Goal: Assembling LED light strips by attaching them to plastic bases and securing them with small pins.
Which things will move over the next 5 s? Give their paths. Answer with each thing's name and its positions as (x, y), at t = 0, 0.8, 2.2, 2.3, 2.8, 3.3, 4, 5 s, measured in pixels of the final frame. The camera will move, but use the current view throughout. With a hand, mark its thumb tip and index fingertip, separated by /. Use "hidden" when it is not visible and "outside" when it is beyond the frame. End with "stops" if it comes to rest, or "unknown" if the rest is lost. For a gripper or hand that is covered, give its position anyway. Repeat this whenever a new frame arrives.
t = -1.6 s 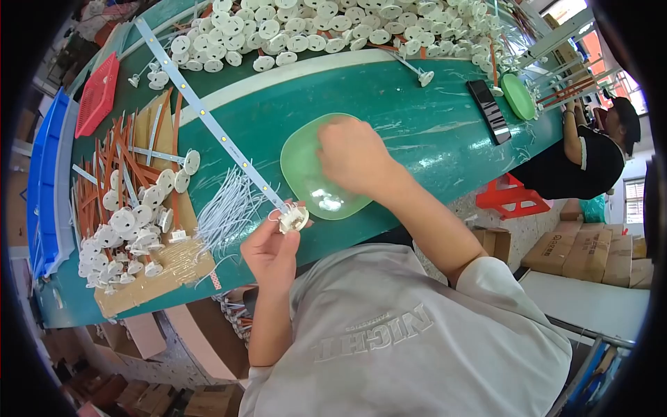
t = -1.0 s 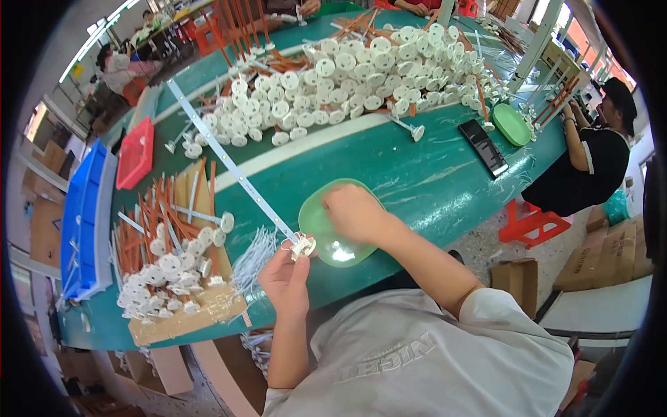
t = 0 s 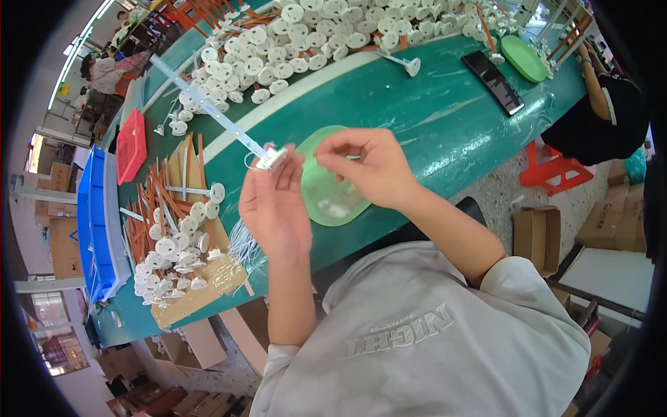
LED strip with white round base: (218, 117) (233, 114) (218, 109) (222, 108) (230, 162) (219, 146) (174, 176) hidden
left hand: (260, 175)/(271, 148) (255, 166)/(275, 138) (246, 214)/(267, 166) (248, 211)/(270, 165) (251, 191)/(269, 139) (310, 181)/(309, 139) (293, 230)/(287, 194) (168, 288)/(167, 289)
right hand: (326, 163)/(321, 156) (327, 188)/(323, 179) (336, 214)/(335, 207) (335, 214)/(336, 207) (341, 183)/(343, 178) (333, 172)/(334, 166) (303, 222)/(297, 214) (364, 134)/(365, 130)

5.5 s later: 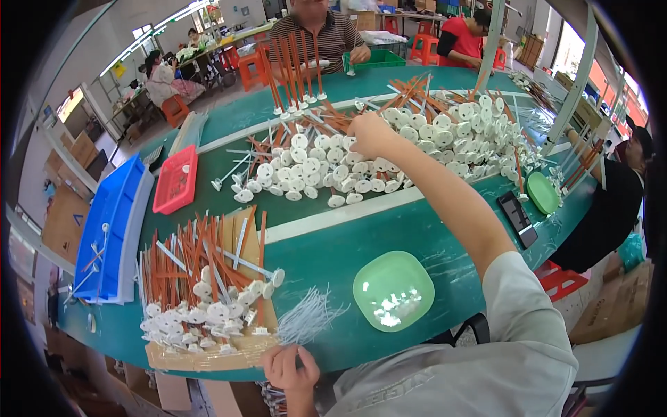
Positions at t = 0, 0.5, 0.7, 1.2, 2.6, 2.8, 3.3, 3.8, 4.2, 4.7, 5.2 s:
LED strip with white round base: hidden (381, 232) (375, 272) (374, 267) (332, 273) (332, 272) (332, 272) (319, 276) (349, 226) (346, 218) (347, 217)
left hand: (299, 349)/(298, 347) (363, 342)/(362, 330) (404, 334)/(408, 312) (402, 343)/(408, 313) (359, 347)/(356, 314) (359, 347)/(356, 314) (358, 345)/(355, 312) (360, 342)/(347, 308) (365, 296)/(361, 259) (352, 274)/(360, 246) (350, 276)/(359, 249)
right hand: (360, 148)/(360, 139) (411, 273)/(407, 264) (422, 335)/(417, 331) (420, 335)/(419, 333) (388, 276)/(387, 275) (390, 281)/(388, 276) (399, 295)/(394, 291) (402, 287)/(400, 284) (388, 313)/(392, 314) (389, 302)/(387, 300) (393, 307)/(390, 301)

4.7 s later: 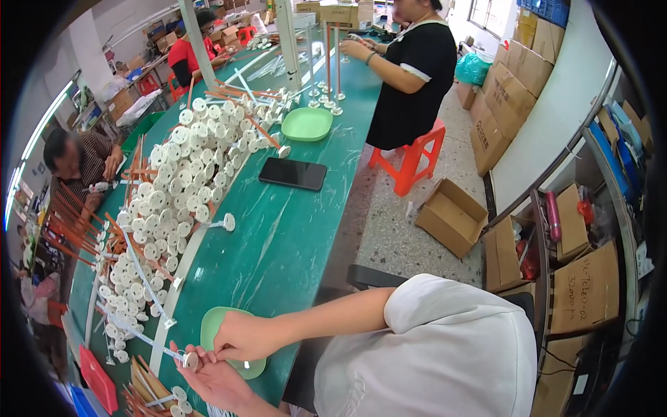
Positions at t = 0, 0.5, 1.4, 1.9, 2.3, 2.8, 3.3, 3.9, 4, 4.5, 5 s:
LED strip with white round base: (144, 338) (144, 336) (181, 350) (166, 356) (164, 378) hidden hidden hidden hidden hidden hidden
LED strip with white round base: (143, 277) (143, 277) (143, 277) (143, 277) (143, 277) (143, 277) (143, 277) (164, 348) (169, 357) (176, 348) (177, 373)
left hand: (181, 368)/(174, 342) (182, 370)/(176, 344) (197, 361)/(190, 328) (206, 385)/(190, 348) (213, 410)/(192, 371) unknown
right hand: (230, 359)/(229, 358) (235, 360)/(229, 358) (229, 347)/(222, 344) (231, 365)/(222, 362) (228, 387)/(221, 385) (237, 371)/(237, 373) (202, 333)/(198, 329) (220, 362)/(213, 365) (242, 366)/(231, 372) (260, 357)/(250, 359) (242, 326)/(235, 325)

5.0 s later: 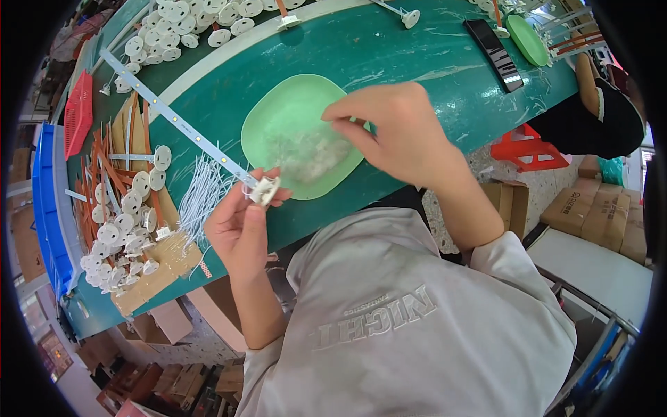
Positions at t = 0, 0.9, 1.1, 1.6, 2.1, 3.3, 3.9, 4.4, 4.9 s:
LED strip with white round base: (185, 128) (185, 125) (190, 119) (196, 118) (213, 130) (248, 151) (185, 166) (221, 160) (211, 182)
left hand: (258, 205)/(254, 169) (252, 188)/(251, 152) (258, 172)/(261, 138) (274, 166)/(266, 133) (252, 164)/(256, 128) (281, 270)/(295, 163) (318, 220)/(301, 153) (254, 251)/(275, 168) (263, 261)/(274, 179)
right hand: (347, 124)/(339, 115) (326, 130)/(323, 123) (330, 125)/(326, 117) (330, 127)/(327, 121) (329, 135)/(329, 128) (357, 217)/(355, 223) (354, 198)/(352, 197) (324, 217)/(326, 222) (320, 216)/(331, 218)

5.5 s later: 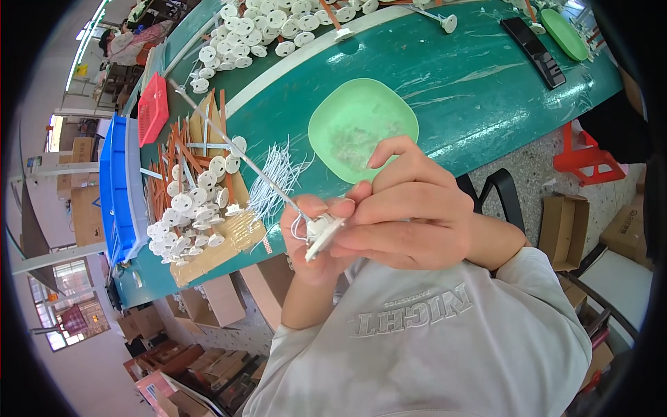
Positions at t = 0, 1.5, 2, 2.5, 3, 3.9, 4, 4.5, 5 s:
LED strip with white round base: (332, 17) (332, 17) outside (314, 51) (313, 78) (281, 91) (276, 93) (270, 91) (278, 96)
left hand: (292, 268)/(311, 211) (150, 224)/(135, 226) (300, 173)/(295, 156) (344, 147)/(353, 103) (339, 175)/(338, 121) (280, 115)/(285, 94) (278, 116)/(284, 95) (295, 134)/(303, 111) (318, 173)/(320, 145)
right hand: (352, 231)/(347, 237) (434, 95)/(427, 92) (356, 47)/(343, 35) (365, 149)/(365, 129) (345, 148)/(340, 139) (297, 239)/(291, 229) (295, 237)/(291, 228) (326, 147)/(323, 131) (332, 156)/(325, 151)

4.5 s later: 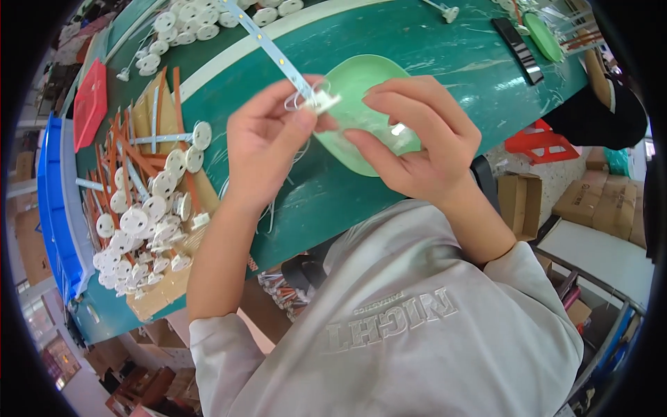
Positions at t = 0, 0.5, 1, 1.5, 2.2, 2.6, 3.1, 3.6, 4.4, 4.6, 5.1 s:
LED strip with white round base: (273, 50) (301, 46) (313, 63) (258, 44) (263, 23) outside (301, 14) (296, 16) (335, 4) (407, 3) outside
left hand: (309, 110)/(315, 82) (338, 163)/(335, 126) (329, 153)/(335, 124) (292, 95)/(294, 72) (297, 99)/(298, 77) (297, 91)/(297, 58) (322, 68)/(339, 34) (305, 63)/(343, 36) (352, 91)/(358, 53) (386, 120)/(394, 71) (436, 133)/(419, 79)
right hand: (351, 130)/(363, 107) (356, 142)/(360, 133) (353, 142)/(355, 132) (390, 115)/(375, 103) (387, 118)/(380, 111) (393, 100)/(388, 92) (400, 94)/(407, 82) (422, 132)/(441, 125) (406, 111)/(415, 97) (434, 136)/(449, 119) (447, 128)/(464, 119)

